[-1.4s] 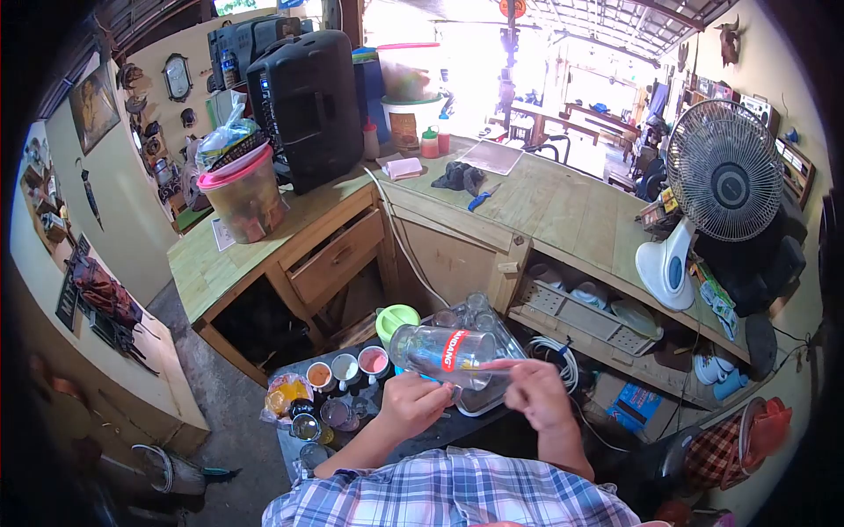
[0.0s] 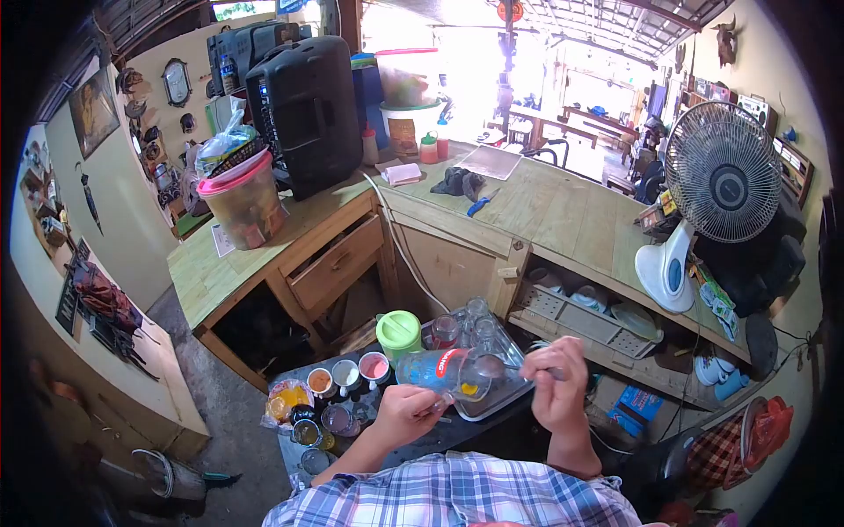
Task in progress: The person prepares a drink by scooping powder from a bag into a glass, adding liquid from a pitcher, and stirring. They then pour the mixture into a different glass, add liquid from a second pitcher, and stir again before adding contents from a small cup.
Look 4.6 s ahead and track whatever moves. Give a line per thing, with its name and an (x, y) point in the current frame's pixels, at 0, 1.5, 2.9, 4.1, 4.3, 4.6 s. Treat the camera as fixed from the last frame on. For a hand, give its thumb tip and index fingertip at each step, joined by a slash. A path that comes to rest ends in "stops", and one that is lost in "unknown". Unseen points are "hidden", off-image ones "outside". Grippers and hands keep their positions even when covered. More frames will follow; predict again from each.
clear glass mug with red label: (446, 372) (457, 403) (461, 405) stops
metal spoon: (520, 370) (479, 391) stops
left hand: (447, 403)/(433, 407) (437, 424)/(400, 414) (437, 425)/(400, 413) (428, 430)/(393, 418) stops
right hand: (525, 368)/(523, 372) (494, 403)/(487, 399) (491, 401)/(486, 395) (497, 403)/(491, 395) (503, 398)/(500, 392) (494, 404)/(489, 396)

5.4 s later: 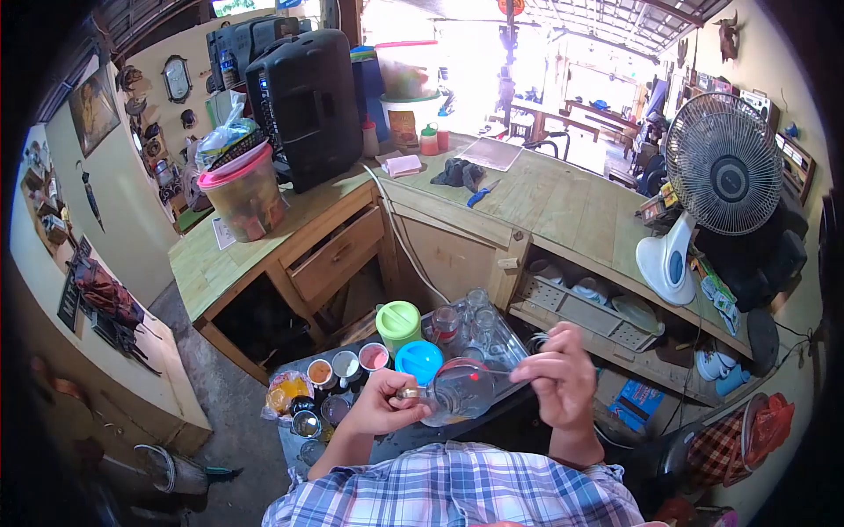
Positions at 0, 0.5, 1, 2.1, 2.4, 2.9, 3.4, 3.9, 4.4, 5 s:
clear glass mug with red label: (458, 391) (457, 390) (449, 376) (442, 357) (442, 353) (438, 354) (438, 356) (448, 368) (455, 398) (440, 412)
metal spoon: (498, 373) (504, 378) (484, 374) (478, 369) (474, 367) (492, 371) (521, 378) (490, 371) (488, 377) hidden
left hand: (429, 411)/(396, 411) (434, 412)/(411, 416) (436, 403)/(423, 405) (446, 394)/(438, 396) (449, 391)/(442, 393) (444, 390)/(437, 394) (444, 390)/(436, 394) (442, 395)/(431, 396) (431, 412)/(398, 405) (408, 418)/(379, 400)
right hand: (516, 381)/(514, 375) (535, 376)/(529, 371) (506, 375)/(505, 363) (512, 365)/(496, 368) (513, 356)/(489, 361) (543, 367)/(512, 364) (554, 391)/(538, 390) (510, 377)/(505, 380) (507, 415)/(516, 393) (469, 426)/(469, 392)

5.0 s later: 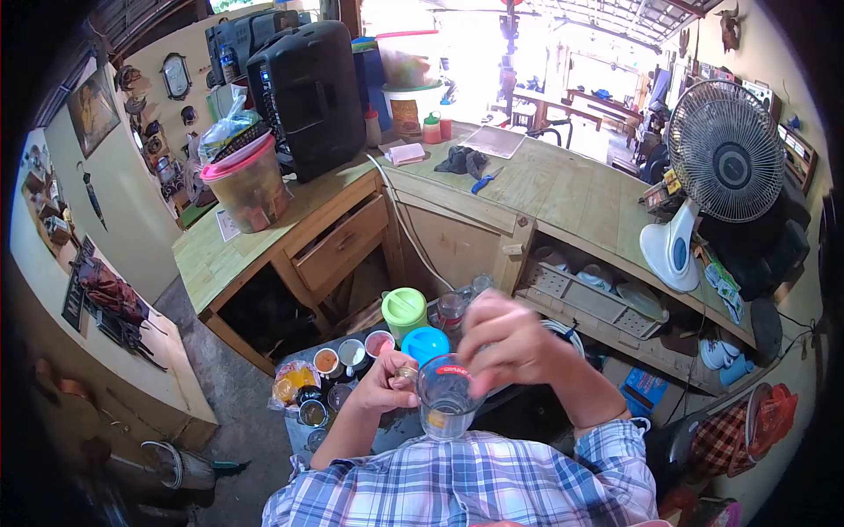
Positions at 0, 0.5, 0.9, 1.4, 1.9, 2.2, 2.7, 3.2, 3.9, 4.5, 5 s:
clear glass mug with red label: (448, 395) (446, 398) (445, 405) (450, 385) (463, 379) (463, 374) (460, 352) (449, 338) (446, 336) (450, 342) (447, 345)
metal spoon: hidden hidden hidden hidden (487, 362) (489, 362) (522, 347) (531, 347) (488, 356) stops
left hand: (417, 401)/(387, 384) (406, 406)/(380, 385) (407, 410)/(382, 385) (418, 395)/(387, 379) (437, 394)/(403, 383) (440, 392)/(407, 386) (452, 380)/(434, 382) (451, 371)/(438, 376) (455, 373)/(444, 378) stops
right hand: (479, 405)/(478, 371) (490, 402)/(492, 366) (484, 404)/(487, 370) (482, 394)/(492, 366) (495, 373)/(501, 362) (495, 368)/(505, 361) (542, 349)/(543, 344) (555, 345)/(553, 341) (516, 351)/(499, 358) (519, 353)/(498, 358) (510, 358)/(504, 357)

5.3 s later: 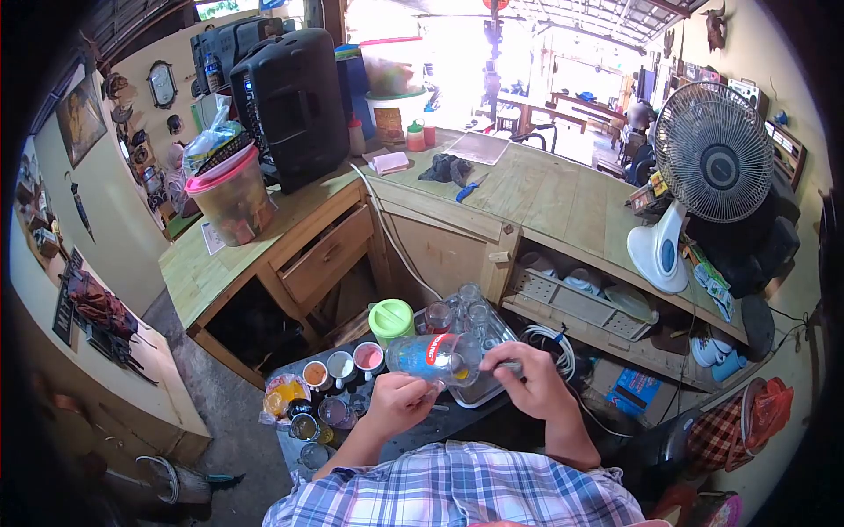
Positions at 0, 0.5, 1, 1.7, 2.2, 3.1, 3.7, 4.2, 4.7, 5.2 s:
clear glass mug with red label: (434, 358) (441, 363) (459, 380) (462, 395) (461, 394) (456, 402) (454, 388) (447, 381) (439, 368) (435, 362)
metal spoon: (480, 365) (500, 358) (494, 364) (499, 386) (496, 382) (500, 384) (519, 378) (492, 388) (481, 381) (496, 374)
left hand: (437, 390)/(421, 398) (437, 392)/(422, 396) (440, 406)/(420, 409) (441, 414)/(402, 414) (437, 415)/(399, 414) (429, 420)/(392, 415) (438, 412)/(418, 416) (436, 410)/(420, 410) (439, 402)/(424, 406) (439, 396)/(424, 405)
right hand: (502, 366)/(500, 362) (513, 357)/(512, 354) (505, 371)/(502, 366) (514, 404)/(509, 402) (511, 389)/(503, 383) (516, 398)/(506, 385) (554, 382)/(540, 355) (511, 391)/(505, 382) (513, 376)/(495, 376) (549, 353)/(515, 364)

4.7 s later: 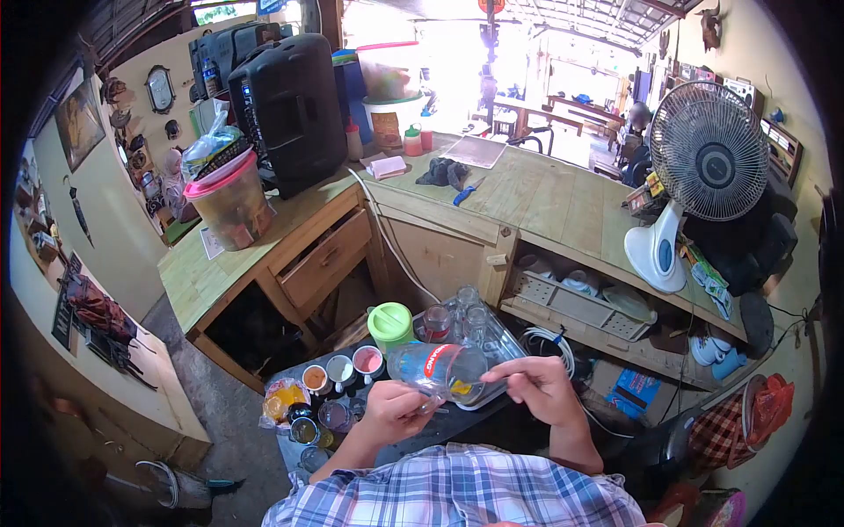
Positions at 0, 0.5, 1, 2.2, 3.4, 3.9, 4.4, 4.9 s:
clear glass mug with red label: (438, 369) (434, 363) (437, 363) (433, 362) (441, 369) (445, 374) (450, 379) (457, 394)
metal spoon: (480, 381) (494, 374) (514, 375) (508, 378) (492, 375) (506, 374) (513, 366) (483, 381)
left hand: (439, 402)/(424, 407) (439, 397)/(424, 406) (443, 397)/(430, 408) (436, 396)/(423, 403) (440, 403)/(425, 404) (440, 404)/(427, 405) (435, 409)/(420, 408) (436, 416)/(408, 417)
right hand: (511, 375)/(494, 376) (547, 352)/(513, 363) (560, 355)/(540, 344) (542, 379)/(517, 379) (533, 384)/(521, 380) (527, 377)/(530, 377) (527, 381)/(527, 378) (496, 401)/(490, 395)

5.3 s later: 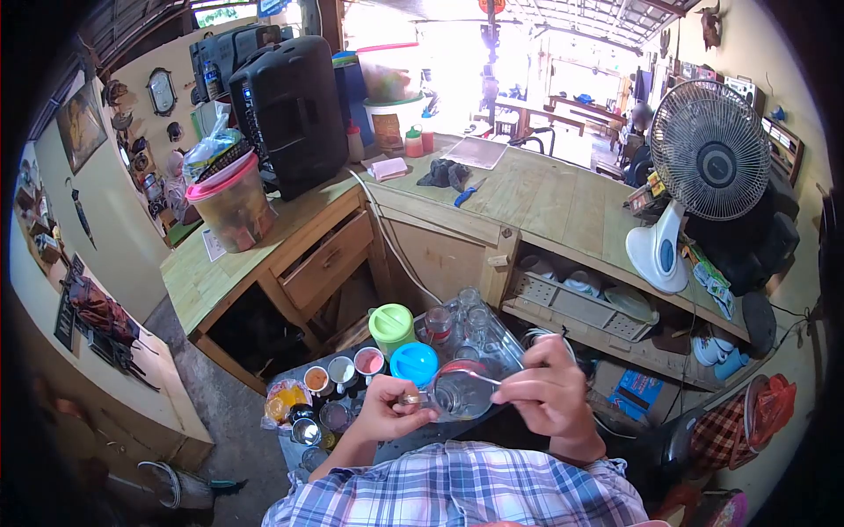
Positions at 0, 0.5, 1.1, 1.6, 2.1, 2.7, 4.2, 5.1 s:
clear glass mug with red label: (459, 391) (461, 390) (451, 381) (436, 368) (434, 361) (435, 364) (450, 378) (456, 400)
metal spoon: (489, 381) (491, 380) (513, 374) (481, 372) (483, 371) (479, 381) (474, 379) (477, 387)
left hand: (436, 414)/(404, 416) (441, 414)/(406, 417) (439, 411)/(419, 410) (440, 399)/(426, 402) (443, 395)/(423, 406) (439, 397)/(422, 405) (435, 405)/(417, 406) (428, 421)/(390, 418)
right hand: (506, 397)/(497, 392) (505, 394)/(503, 392) (535, 366)/(531, 365) (517, 368)/(507, 361) (524, 352)/(502, 355) (541, 373)/(515, 361) (490, 385)/(487, 386) (497, 396)/(484, 390)

